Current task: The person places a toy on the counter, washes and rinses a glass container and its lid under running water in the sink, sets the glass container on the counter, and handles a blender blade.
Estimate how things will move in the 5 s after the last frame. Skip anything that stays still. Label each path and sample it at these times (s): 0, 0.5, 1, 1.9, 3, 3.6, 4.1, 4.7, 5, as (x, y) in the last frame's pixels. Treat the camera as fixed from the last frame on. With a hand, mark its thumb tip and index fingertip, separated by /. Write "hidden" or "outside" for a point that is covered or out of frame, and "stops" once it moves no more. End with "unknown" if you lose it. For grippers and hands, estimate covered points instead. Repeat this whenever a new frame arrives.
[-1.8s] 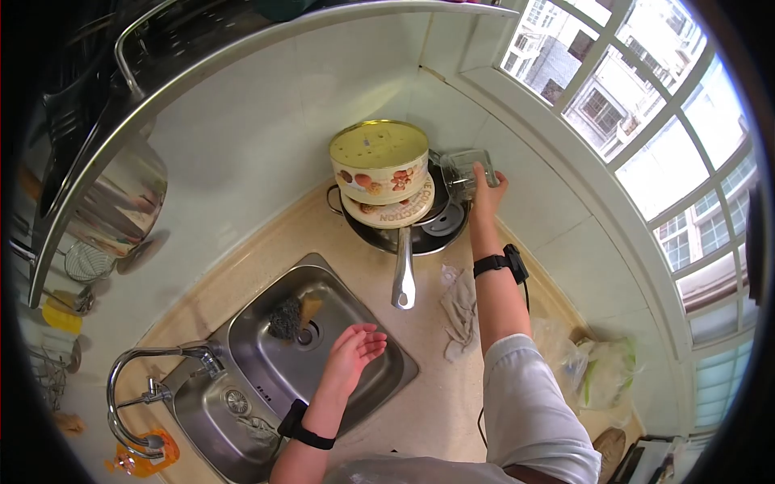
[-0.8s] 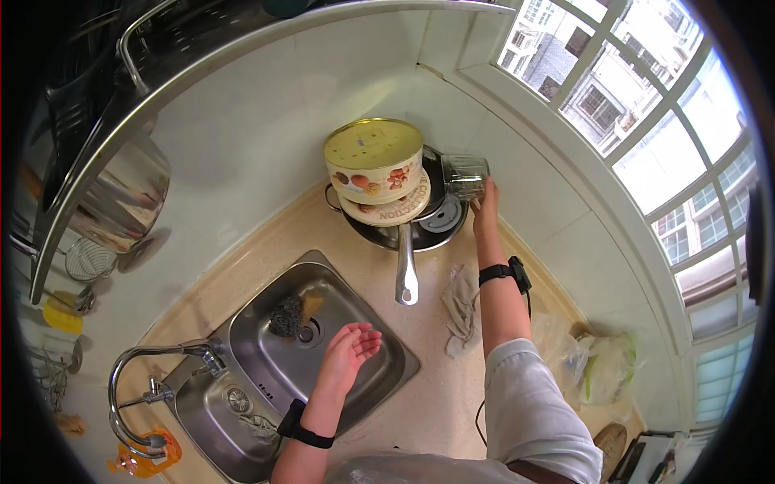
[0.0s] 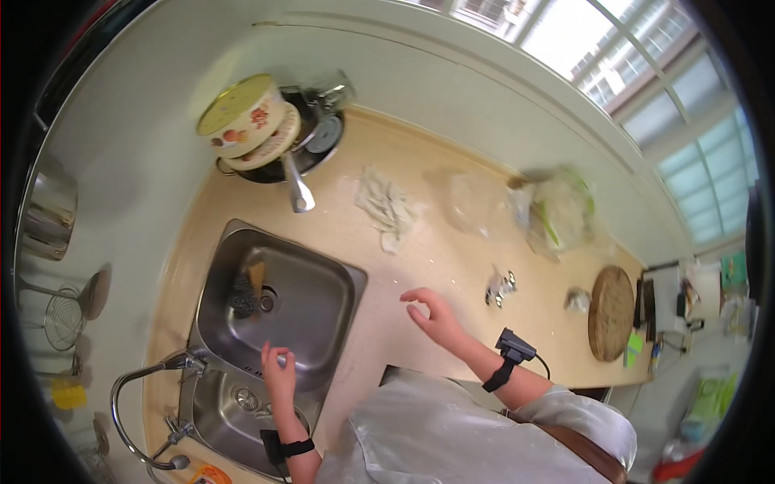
white blender blade assembly: (500, 288) (500, 288) (500, 291) (371, 351) (339, 356) (327, 366) (328, 375) (338, 355) (379, 214)
left hand: (290, 355)/(287, 356) (300, 375)/(297, 369) (299, 385)/(297, 379) (317, 416)/(304, 407) (347, 407)/(342, 410) (316, 388)/(307, 387) (261, 417)/(258, 416) (261, 412)/(258, 411) (250, 418)/(247, 418)
right hand: (411, 308)/(406, 301) (520, 292)/(524, 289) (511, 291)/(517, 290) (397, 345)/(395, 354) (367, 355)/(372, 367) (351, 371)/(362, 380) (347, 379)/(353, 377) (367, 353)/(362, 344) (403, 217)/(402, 215)

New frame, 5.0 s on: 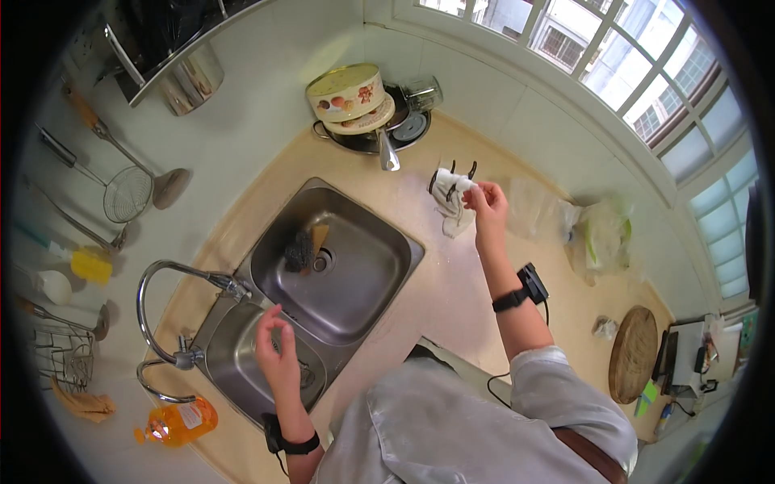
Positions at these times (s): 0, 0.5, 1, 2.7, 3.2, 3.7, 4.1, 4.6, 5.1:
white blender blade assembly: (453, 183) (445, 145) (439, 141) stops
left hand: (288, 326)/(284, 327) (260, 357)/(260, 357) (237, 370)/(237, 363) (240, 284)/(244, 280) unknown
right hand: (473, 187)/(472, 186) (451, 134)/(455, 135) (447, 128)/(453, 122) (533, 418)/(533, 413) unknown

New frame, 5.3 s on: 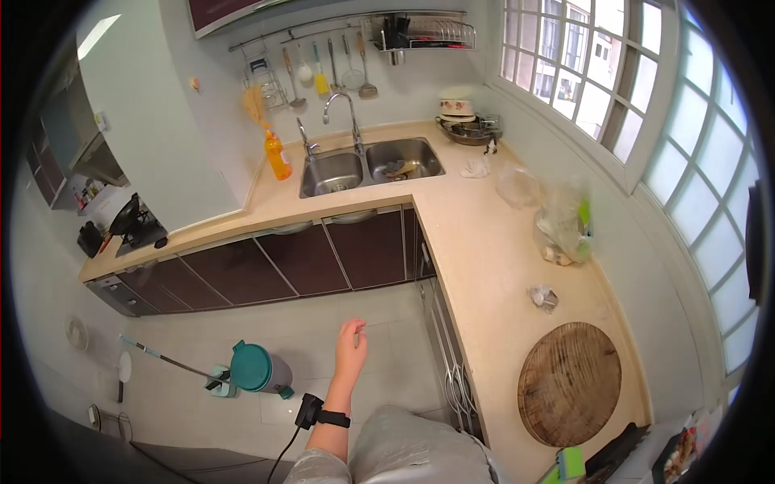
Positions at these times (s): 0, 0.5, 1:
left hand: (363, 333)/(365, 324) (383, 346)/(385, 341) (396, 344)/(399, 338)

